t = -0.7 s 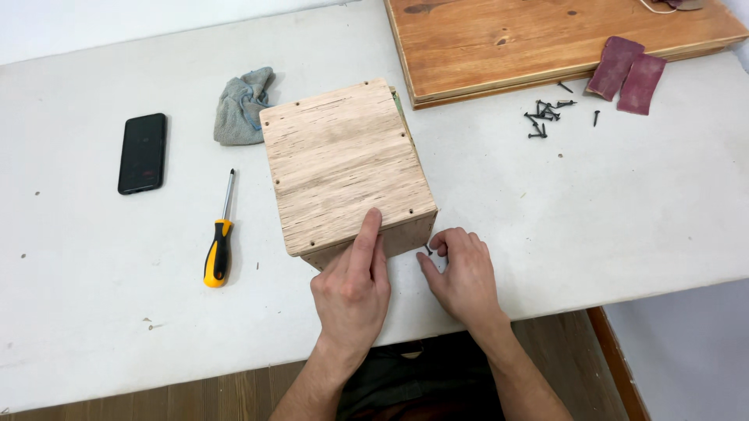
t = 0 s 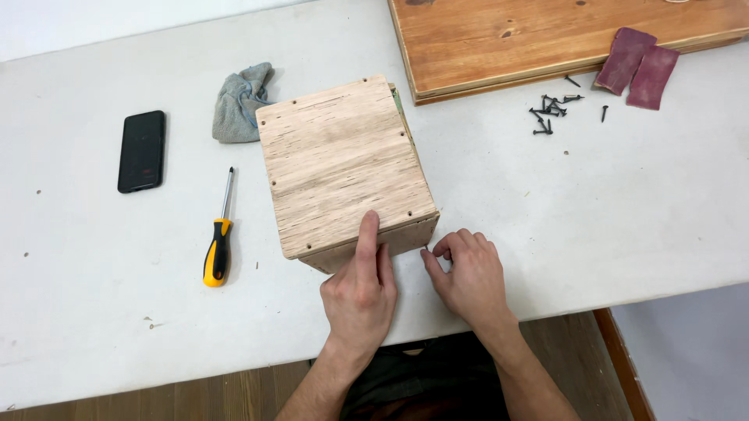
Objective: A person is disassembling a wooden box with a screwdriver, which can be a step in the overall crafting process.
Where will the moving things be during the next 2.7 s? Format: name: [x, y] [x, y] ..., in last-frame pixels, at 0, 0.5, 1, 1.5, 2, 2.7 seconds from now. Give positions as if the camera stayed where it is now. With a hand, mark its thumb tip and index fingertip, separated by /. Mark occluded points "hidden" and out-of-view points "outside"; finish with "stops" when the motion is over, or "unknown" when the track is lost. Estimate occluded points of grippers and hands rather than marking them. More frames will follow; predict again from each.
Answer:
small black screw: [427, 249] [431, 249] [438, 250] [490, 239] hidden hidden
left hand: [380, 242]/[368, 218] [383, 243]/[369, 216] [404, 257]/[381, 238] [504, 276]/[524, 245] [452, 319]/[453, 302] [244, 92]/[294, 98]
right hand: [424, 254]/[438, 261] [422, 256]/[437, 252] [442, 256]/[449, 257] [488, 250]/[486, 260] [569, 108]/[566, 107] [374, 321]/[404, 273]

